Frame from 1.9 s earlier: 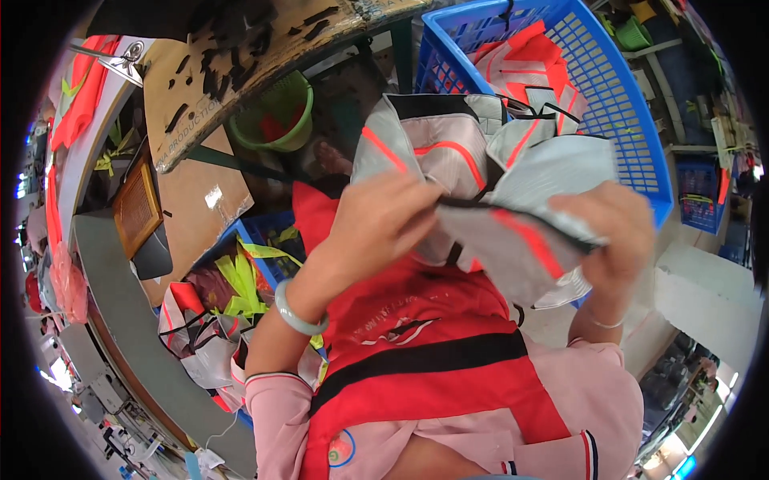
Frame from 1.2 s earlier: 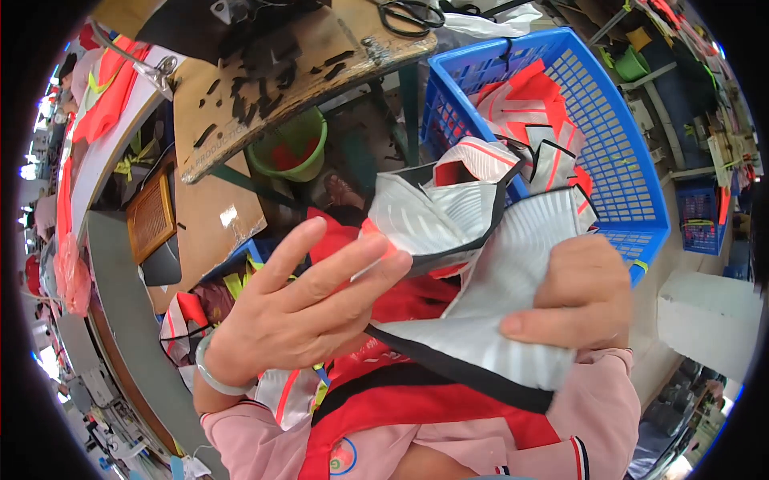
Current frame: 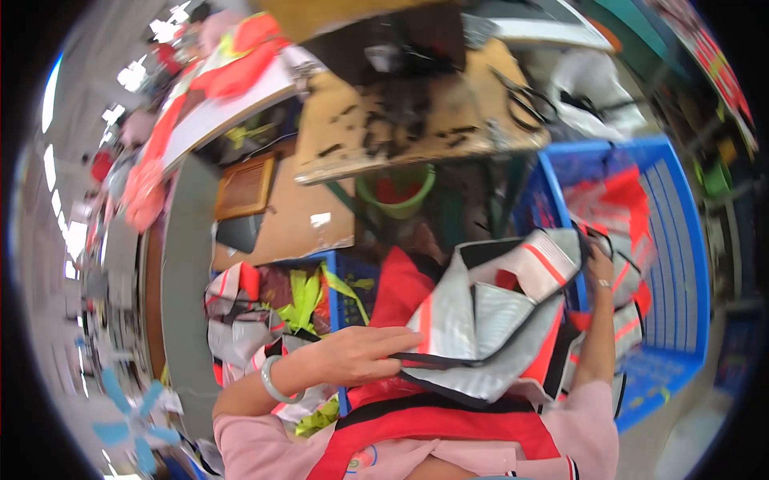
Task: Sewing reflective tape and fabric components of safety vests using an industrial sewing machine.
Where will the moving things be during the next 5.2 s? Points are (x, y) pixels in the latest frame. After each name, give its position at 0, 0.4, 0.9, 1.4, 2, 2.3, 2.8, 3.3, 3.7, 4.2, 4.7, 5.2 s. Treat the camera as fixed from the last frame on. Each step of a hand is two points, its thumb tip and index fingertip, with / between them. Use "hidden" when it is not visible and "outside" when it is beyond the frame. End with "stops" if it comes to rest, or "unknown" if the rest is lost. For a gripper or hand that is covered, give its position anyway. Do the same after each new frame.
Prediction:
chain of grey and orange vest panels with black trim: (493, 318) (492, 345) (362, 377) (383, 354) (402, 269) (395, 225) (398, 172) (398, 159) (401, 153) (372, 244) (399, 276) (413, 273)
grey and orange vest panel with striped strap: hidden hidden hidden hidden hidden hidden hidden hidden hidden hidden (651, 301) (624, 264)
left hand: (392, 371)/(385, 361) (354, 407)/(337, 403) (334, 474)/(317, 467) (391, 417)/(365, 394) (404, 224)/(397, 214) (384, 160)/(386, 155) (377, 108)/(379, 106) (375, 91)/(377, 88) (371, 83)/(371, 77) (308, 205)/(306, 204) (321, 270)/(318, 265) (340, 263)/(336, 259)
right hand: (589, 254)/(588, 244) (620, 269)/(617, 259) (411, 317)/(404, 311) (462, 228)/(454, 221) (444, 211)/(440, 198) (426, 147)/(430, 148) (411, 97)/(418, 100) (406, 80)/(410, 82) (401, 73)/(407, 72) unknown

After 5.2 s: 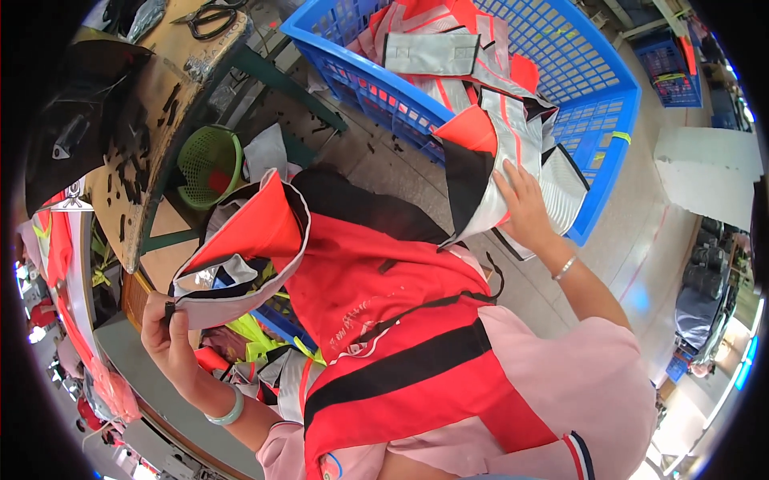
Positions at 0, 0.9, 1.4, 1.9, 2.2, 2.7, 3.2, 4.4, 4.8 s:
chain of grey and orange vest panels with black trim: (240, 252) (245, 260) (283, 245) (304, 243) (304, 287) (319, 254) (293, 271) (303, 264) (221, 360)
grey and orange vest panel with striped strap: (451, 58) (451, 58) (451, 58) (451, 58) (451, 58) (451, 58) (432, 55) (463, 69) hidden
grey vest panel with orange stripe and black edge: (493, 174) (523, 174) (530, 98) stops
left hand: (180, 313)/(176, 313) (172, 335)/(168, 334) (264, 322)/(256, 308) (256, 318)/(248, 301) (230, 326)/(226, 303) (224, 268)/(233, 259) (228, 311)/(225, 307) (238, 276)/(238, 269) (123, 323)/(113, 316)
right hand: (502, 214)/(496, 171) (555, 190)/(546, 200) (495, 105)/(479, 77) (304, 329)/(303, 312) (353, 343)/(334, 325) (345, 84)/(326, 69) (471, 53)/(473, 58) (492, 65)/(497, 68) outside

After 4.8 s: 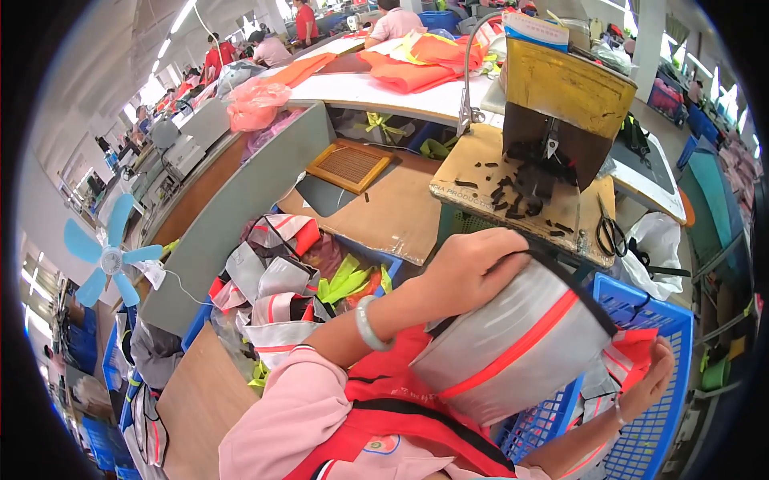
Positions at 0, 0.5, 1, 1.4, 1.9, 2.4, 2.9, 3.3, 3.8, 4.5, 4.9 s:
chain of grey and orange vest panels with black trim: (511, 336) (497, 310) (527, 266) (516, 247) (517, 243) (522, 248) (506, 337) (512, 340) (494, 328) (509, 265) (516, 245)
left hand: (523, 262)/(523, 251) (531, 246)/(527, 240) (533, 205)/(531, 204) (534, 173)/(528, 173) (535, 163)/(530, 162) (523, 167)/(523, 168) (518, 258)/(517, 264) (499, 272)/(499, 277) (507, 287)/(503, 285) (528, 200)/(524, 197) (530, 177)/(527, 175)
right hand: (666, 373)/(656, 357) (540, 262)/(549, 252) (560, 220)/(557, 216) (553, 186)/(548, 186) (556, 177)/(551, 174) (584, 189)/(575, 191) (522, 290)/(519, 295) (548, 315)/(546, 322) (553, 304)/(573, 259) (557, 210)/(556, 212) (555, 185)/(555, 188)

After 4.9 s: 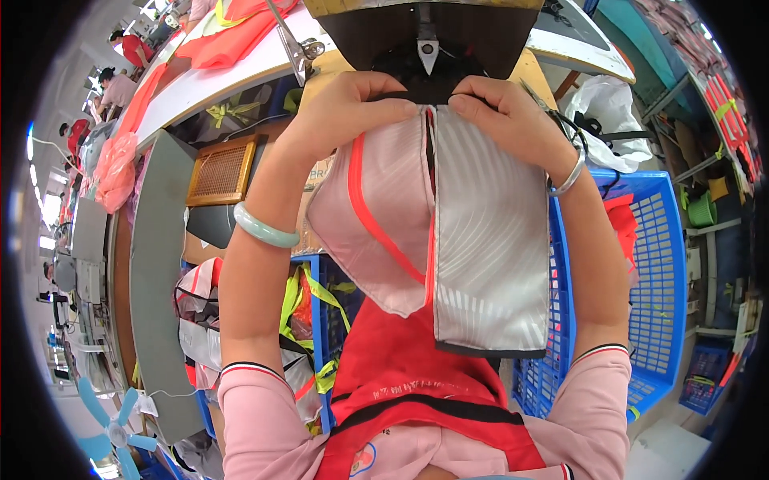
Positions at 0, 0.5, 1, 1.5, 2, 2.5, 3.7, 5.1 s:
chain of grey and orange vest panels with black trim: (430, 222) (434, 208) (428, 194) (487, 273) (507, 306) (467, 307) (414, 188) (437, 337)
left hand: (409, 110)/(405, 104) (413, 84)/(405, 78) (365, 58)/(371, 57) (395, 192)/(393, 172) (537, 253)/(533, 234) (434, 249)/(444, 233) (405, 88)/(400, 89) (459, 295)/(466, 279)
right hand: (457, 106)/(459, 107) (455, 81)/(455, 88) (483, 64)/(479, 67) (678, 232)/(679, 217) (457, 252)/(458, 242) (482, 260)/(484, 236) (449, 86)/(446, 84) (498, 290)/(506, 276)

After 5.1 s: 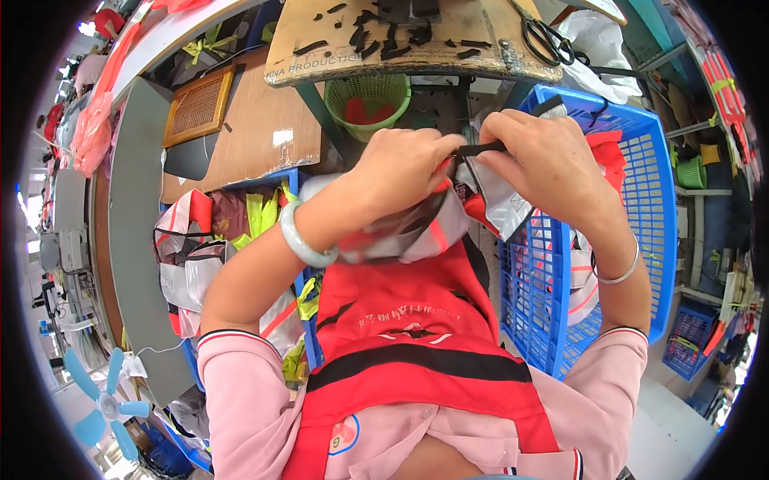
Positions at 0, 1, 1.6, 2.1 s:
chain of grey and orange vest panels with black trim: (427, 216) (392, 112) (389, 83) (367, 98)
grey, orange and black vest panel with stitched patches: hidden (477, 97) (466, 60) (574, 154)
left hand: (448, 172)/(454, 156) (406, 9)/(401, 10) outside (374, 14)/(374, 18)
right hand: (491, 156)/(499, 140) (455, 3)/(454, 8) outside (703, 140)/(699, 119)

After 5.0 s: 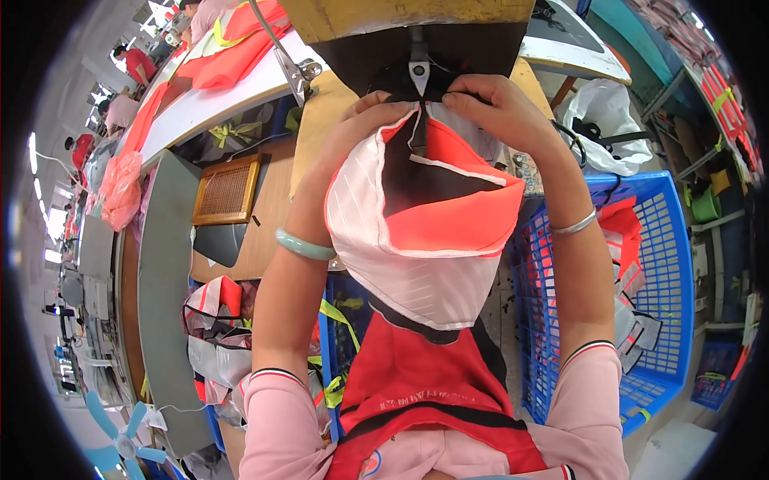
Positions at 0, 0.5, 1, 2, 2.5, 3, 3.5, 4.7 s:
chain of grey and orange vest panels with black trim: (423, 216) (419, 208) (384, 342) (450, 321) (427, 285) (414, 233) (409, 217) (474, 356)
left hand: (400, 106)/(393, 100) (395, 103)/(397, 101) (352, 251)/(347, 241) (384, 274)/(409, 243) (404, 195)/(416, 181) (401, 127)/(397, 121) (397, 103)/(389, 96) (389, 293)/(402, 274)
right hand: (452, 102)/(453, 105) (449, 98)/(451, 102) (488, 277)/(481, 266) (421, 282)/(441, 256) (466, 203)/(467, 188) (447, 124)/(450, 119) (436, 98)/(438, 98) (458, 311)/(468, 287)

